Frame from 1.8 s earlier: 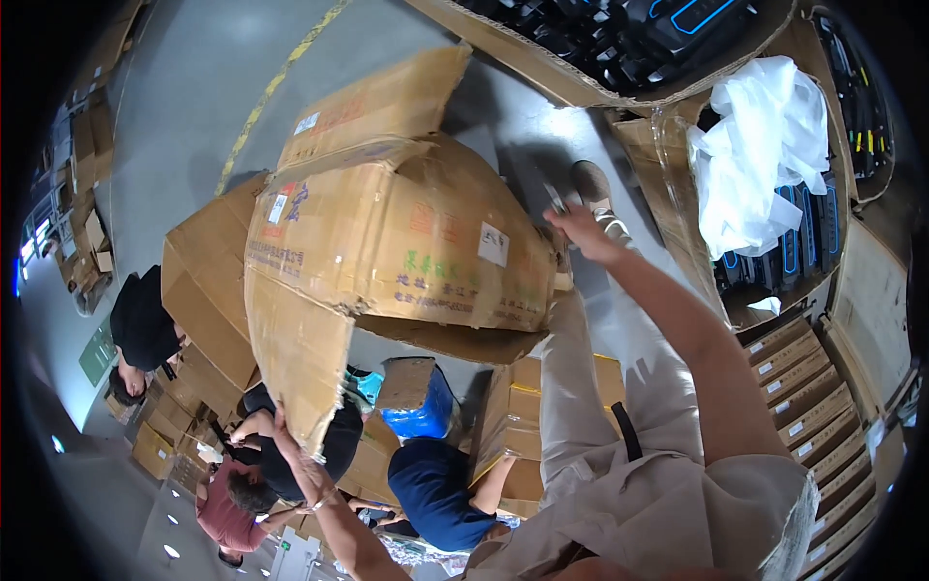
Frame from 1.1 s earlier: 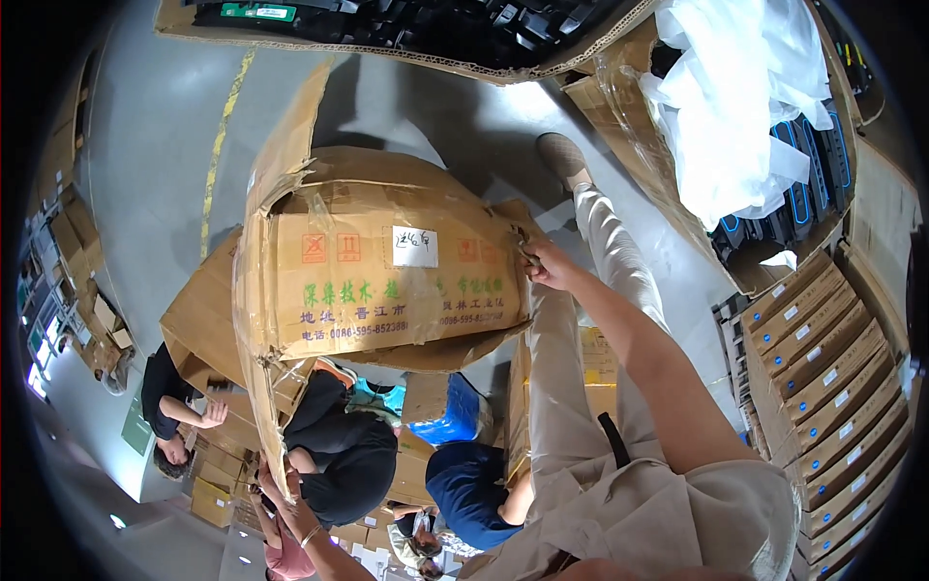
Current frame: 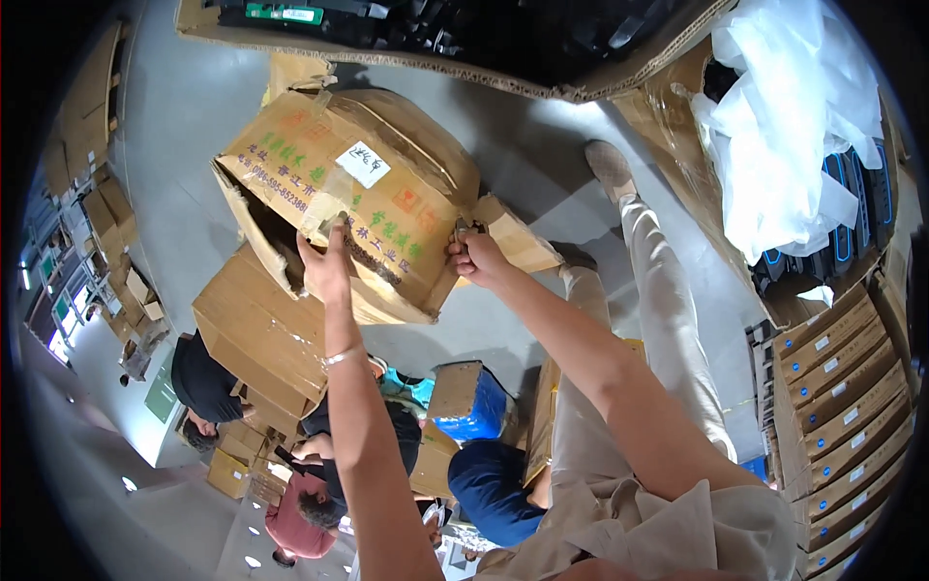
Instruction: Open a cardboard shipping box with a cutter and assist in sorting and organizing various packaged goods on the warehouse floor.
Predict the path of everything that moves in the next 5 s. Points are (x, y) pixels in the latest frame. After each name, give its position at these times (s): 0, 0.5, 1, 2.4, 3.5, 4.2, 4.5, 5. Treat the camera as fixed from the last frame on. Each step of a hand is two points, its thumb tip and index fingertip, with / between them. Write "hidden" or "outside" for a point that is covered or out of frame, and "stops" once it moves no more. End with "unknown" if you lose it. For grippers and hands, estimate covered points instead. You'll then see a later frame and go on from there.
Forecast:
worn printed cardboard shipping box: (356, 196) (362, 191) (361, 196) (387, 203) (415, 270) (265, 395) (243, 553) outside
small metal cutter: (462, 232) (480, 210) (480, 224) (501, 234) (568, 280) (498, 333) (354, 528) hidden
left hand: (337, 224)/(313, 232) (340, 223)/(338, 228) (342, 212)/(343, 218) (385, 226)/(380, 237) (458, 326)/(490, 330) (296, 497)/(291, 484) outside/(275, 577) outside
right hand: (462, 237)/(463, 238) (483, 218)/(486, 220) (490, 243)/(491, 241) (510, 243)/(510, 230) (557, 287)/(566, 281) (494, 358)/(499, 353) (372, 547)/(362, 510) unknown

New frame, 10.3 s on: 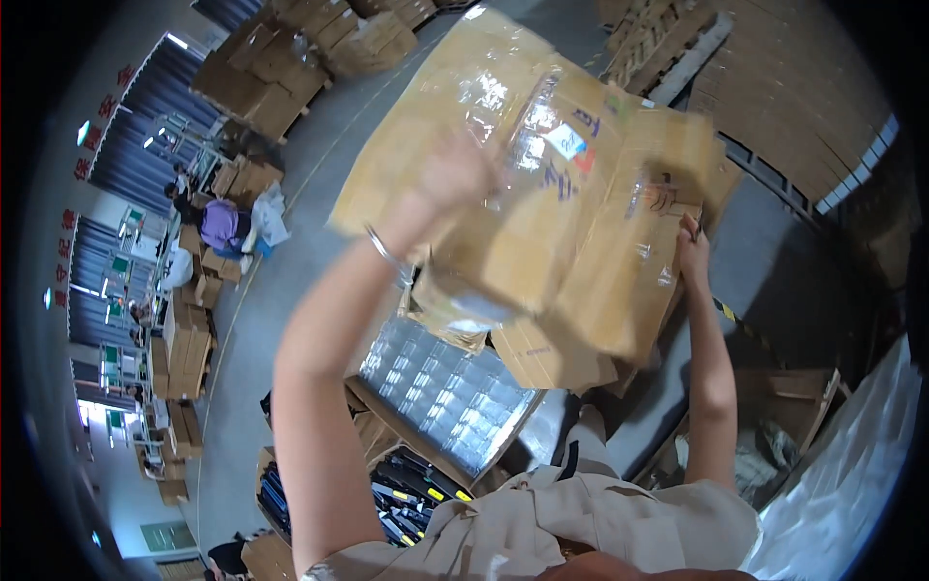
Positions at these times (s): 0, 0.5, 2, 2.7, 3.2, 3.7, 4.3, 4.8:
worn printed cardboard shipping box: (537, 196) (526, 191) (479, 189) (463, 179) (452, 141) (505, 172) (500, 111) (505, 108)
small metal cutter: (698, 227) (662, 201) hidden (636, 52) hidden hidden hidden hidden
left hand: (487, 175)/(486, 146) (500, 238)/(501, 215) (432, 330)/(445, 326) (370, 334)/(372, 330) (329, 333)/(338, 327) (364, 278)/(373, 266) (396, 78)/(424, 56) (367, 92)/(395, 77)
right hand: (684, 230)/(686, 216) (649, 201)/(649, 190) (645, 32)/(636, 33) (622, 60)/(613, 60) outside (595, 294)/(600, 300) (440, 203)/(423, 198) (447, 272)/(436, 273)

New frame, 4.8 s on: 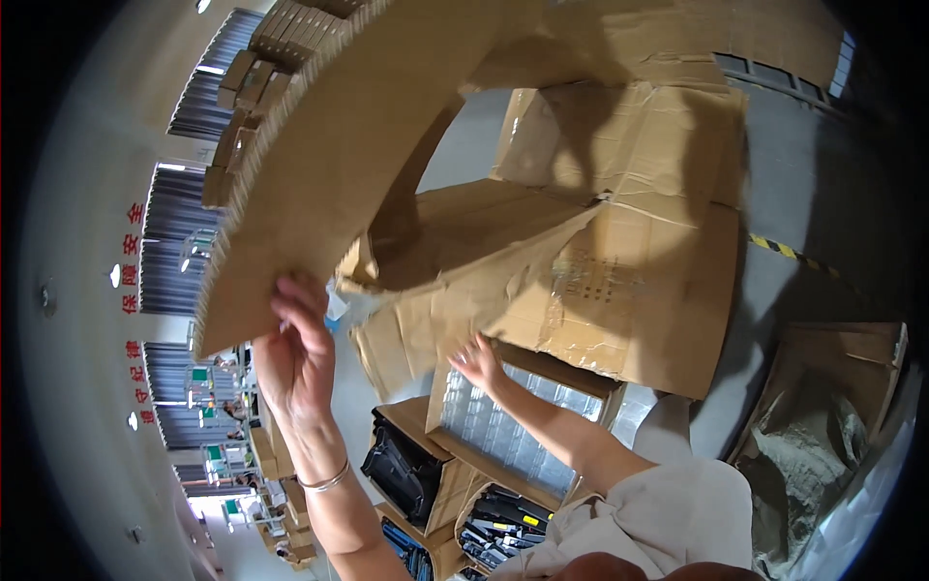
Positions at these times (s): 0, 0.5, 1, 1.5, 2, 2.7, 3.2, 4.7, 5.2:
worn printed cardboard shipping box: (450, 167) (470, 234) (576, 283) (594, 281) (625, 256) (630, 253) (612, 255) (614, 237) (614, 237)
left hand: (267, 298)/(281, 268) (357, 367)/(370, 356) (594, 438)/(600, 439) (547, 398)/(554, 391) (524, 336)/(532, 346) (536, 307)/(559, 308) (505, 314)/(489, 327) (594, 422)/(595, 422) outside
right hand: (477, 329)/(468, 332) (521, 320)/(526, 320) (662, 370)/(659, 362) (721, 352)/(722, 342) (745, 365)/(751, 361) (742, 364)/(739, 360) (736, 370)/(730, 365) (739, 299)/(732, 299) (571, 488)/(571, 480)

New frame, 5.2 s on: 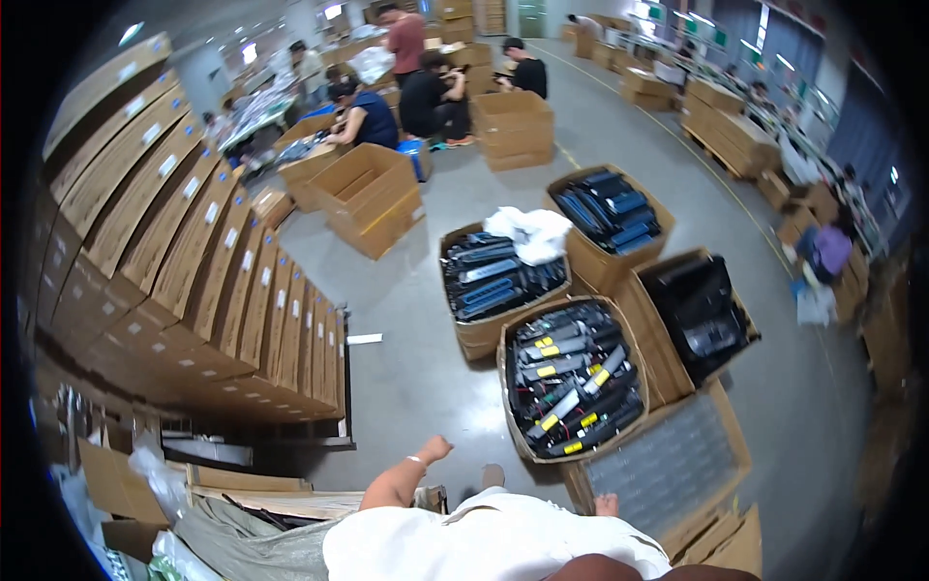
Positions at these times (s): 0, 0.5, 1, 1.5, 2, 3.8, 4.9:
small metal cutter: hidden (483, 394) (493, 311) (422, 238) (418, 225) (319, 201) (207, 212)
left hand: (452, 448)/(444, 451) (406, 464)/(408, 470) (358, 376)/(361, 380) (336, 313)/(337, 316) (335, 295)/(340, 298) (265, 278)/(267, 280) (207, 195)/(212, 193)
right hand: (597, 498)/(601, 499) (483, 395)/(492, 399) (492, 316)/(497, 321) (419, 239)/(422, 243) (419, 228)/(422, 231) (317, 202)/(320, 204) (213, 207)/(212, 208)

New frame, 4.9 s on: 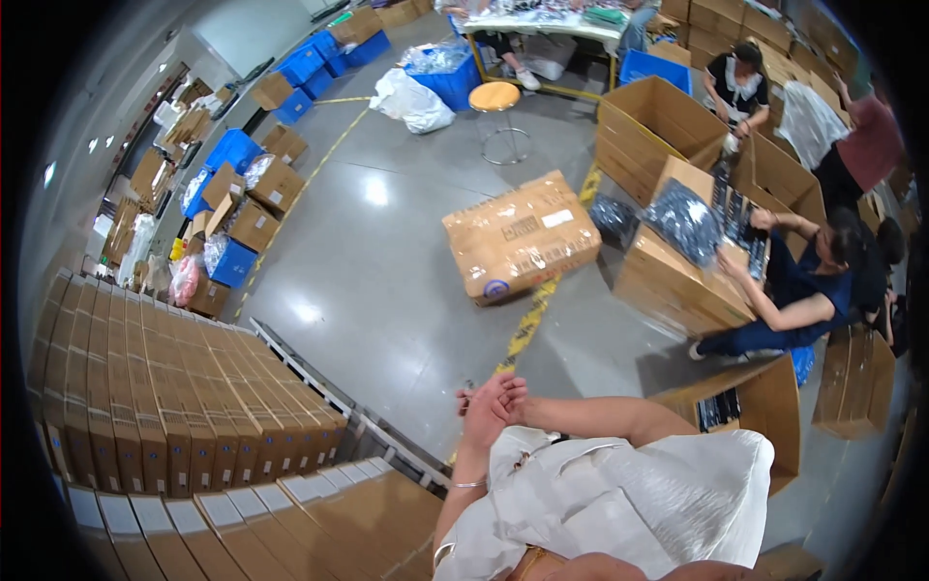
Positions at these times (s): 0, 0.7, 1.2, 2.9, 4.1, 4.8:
small metal cutter: (467, 389) (379, 255) (381, 151) (501, 38) (626, 98) (608, 97)
left hand: (490, 383)/(507, 374) (395, 227)/(418, 236) (364, 163)/(371, 167) (494, 39)/(496, 41) (622, 93)/(626, 97) (606, 93)/(609, 98)
right hand: (492, 380)/(488, 384) (398, 248)/(394, 250) (374, 153)/(370, 159) (531, 76)/(531, 80) (626, 150)/(633, 159) (626, 149)/(636, 156)

